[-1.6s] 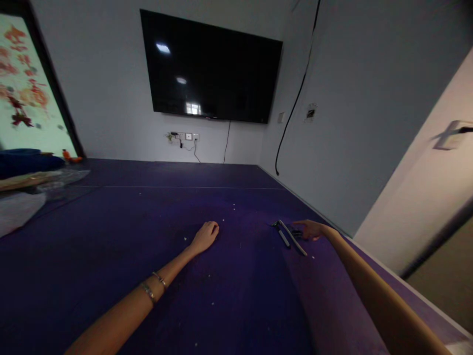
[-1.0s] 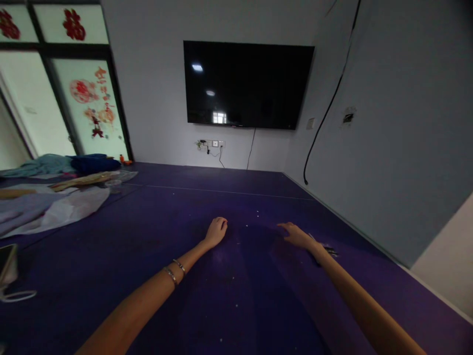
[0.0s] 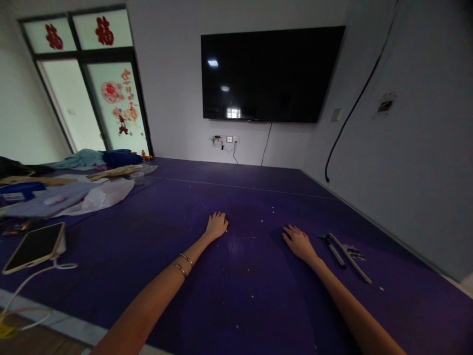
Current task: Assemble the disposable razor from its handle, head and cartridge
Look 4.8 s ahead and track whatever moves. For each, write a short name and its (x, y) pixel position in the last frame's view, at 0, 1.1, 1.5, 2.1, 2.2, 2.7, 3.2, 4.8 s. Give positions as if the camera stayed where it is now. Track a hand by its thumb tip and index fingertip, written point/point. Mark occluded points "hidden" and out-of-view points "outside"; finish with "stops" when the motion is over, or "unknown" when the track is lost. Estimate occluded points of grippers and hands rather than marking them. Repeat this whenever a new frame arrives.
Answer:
grey-handled razor with dark head: (336, 253) (336, 253) (336, 253) (336, 253) (336, 253) (335, 247) (326, 238) (248, 230)
left hand: (225, 220)/(226, 216) (225, 221)/(226, 217) (226, 221)/(226, 216) (225, 220)/(225, 215) (226, 220)/(225, 215) (225, 220)/(226, 215) (228, 211)/(229, 209) (252, 223)/(249, 225)
right hand: (284, 235)/(284, 228) (286, 235)/(284, 229) (286, 235)/(284, 229) (339, 238)/(335, 233) (342, 246)/(339, 243) (338, 257)/(337, 255) (327, 244)/(323, 245) (352, 257)/(349, 257)

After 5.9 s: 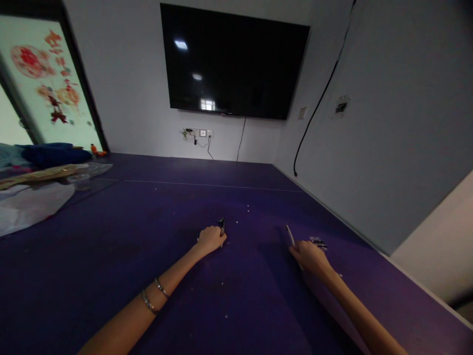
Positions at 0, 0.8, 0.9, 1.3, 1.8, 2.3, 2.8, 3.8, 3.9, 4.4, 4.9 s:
long cream toothbrush: (295, 248) (235, 237) stops
small dark razor blade cartridge pack: (319, 243) (319, 243) (319, 243) (319, 243) (319, 243) (320, 243) (321, 243) (280, 232) (269, 230) (245, 231) (244, 231)
left hand: (225, 234)/(220, 238) (225, 234)/(220, 238) (225, 234)/(220, 238) (224, 235)/(220, 239) (222, 226)/(217, 232) (212, 224)/(210, 231) (214, 227)/(211, 232) stops
right hand: (292, 246)/(297, 255) (234, 238)/(237, 240) (234, 238)/(237, 241) (234, 238)/(237, 241) (238, 231)/(240, 237) (309, 229)/(306, 224) (317, 245)/(316, 234) (277, 235)/(280, 220) (266, 234)/(269, 219) (241, 236)/(245, 222) (241, 237)/(245, 221)

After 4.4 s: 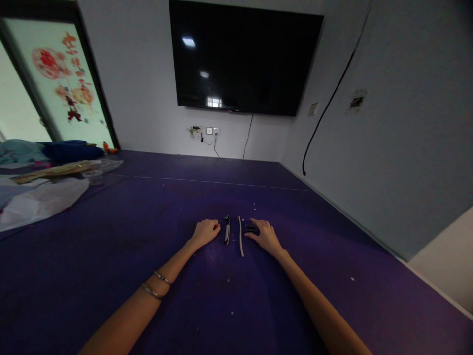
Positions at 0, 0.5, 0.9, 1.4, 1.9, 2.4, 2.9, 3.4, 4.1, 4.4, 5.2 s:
grey-handled razor with dark head: (228, 231) (228, 231) (228, 231) (228, 231) (228, 231) (228, 231) (228, 231) (228, 231) (227, 232) (227, 231) (207, 216)
left hand: (219, 225)/(217, 230) (219, 225)/(217, 230) (219, 226)/(217, 230) (219, 226)/(217, 230) (215, 220)/(215, 223) (204, 218)/(201, 213) (204, 218)/(201, 213) (203, 216)/(200, 211) (232, 225)/(226, 224) (231, 224)/(228, 226) (211, 209)/(213, 215)
right hand: (247, 233)/(251, 220) (247, 234)/(250, 219) (253, 235)/(253, 218) (253, 234)/(252, 219) (271, 225)/(269, 218) (283, 228)/(283, 223) stops

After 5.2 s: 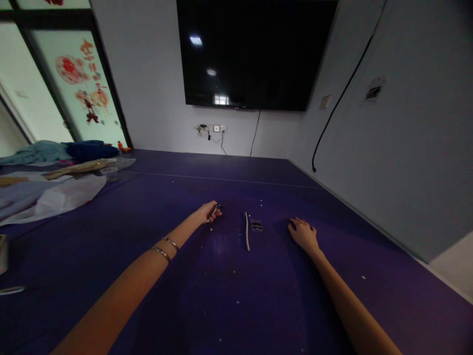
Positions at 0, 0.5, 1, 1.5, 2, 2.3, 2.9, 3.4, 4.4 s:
grey-handled razor with dark head: (214, 211) (215, 213) (216, 211) (235, 212) (239, 215) (238, 212) (238, 212) (241, 212) (243, 212)
long cream toothbrush: (247, 231) (247, 231) (247, 231) (247, 231) (247, 231) (247, 231) (247, 230) (270, 201) (265, 205)
left hand: (218, 204)/(219, 210) (221, 208)/(220, 214) (224, 202)/(225, 210) (239, 206)/(242, 207) (247, 209)/(245, 210) (245, 207)/(243, 207) (245, 206)/(243, 206) (247, 210)/(243, 206) (251, 214)/(246, 212)
right hand: (290, 225)/(290, 220) (290, 225)/(290, 220) (290, 225)/(290, 220) (290, 225)/(290, 219) (285, 217)/(284, 219) (251, 225)/(255, 232) (246, 230)/(249, 233) (276, 206)/(271, 205) (274, 207)/(269, 205)

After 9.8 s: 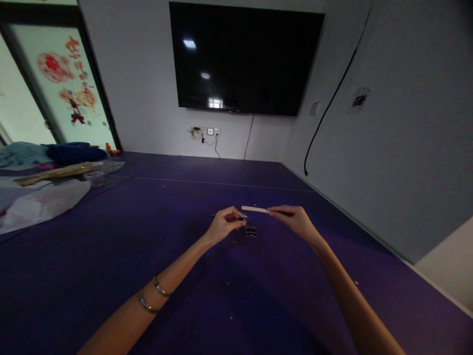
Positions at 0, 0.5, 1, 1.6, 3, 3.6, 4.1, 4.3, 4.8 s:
grey-handled razor with dark head: (241, 220) (230, 209) (228, 209) (232, 210) (230, 210) (232, 212) stops
long cream toothbrush: (265, 210) (264, 199) (245, 230) (246, 225) (245, 237) (247, 227) (244, 233) (243, 238) (269, 205)
left hand: (247, 223)/(241, 220) (237, 209)/(234, 211) (231, 207)/(233, 214) (233, 210)/(235, 217) (233, 211)/(235, 217) (234, 212)/(236, 219) (236, 214)/(238, 219) (234, 212)/(237, 218) (238, 216)/(240, 216)
right hand: (272, 213)/(267, 210) (265, 207)/(263, 199) (245, 240)/(246, 228) (245, 242)/(245, 230) (246, 245)/(244, 235) (247, 242)/(245, 231) (243, 245)/(244, 234) (243, 249)/(243, 237) (272, 205)/(269, 221)

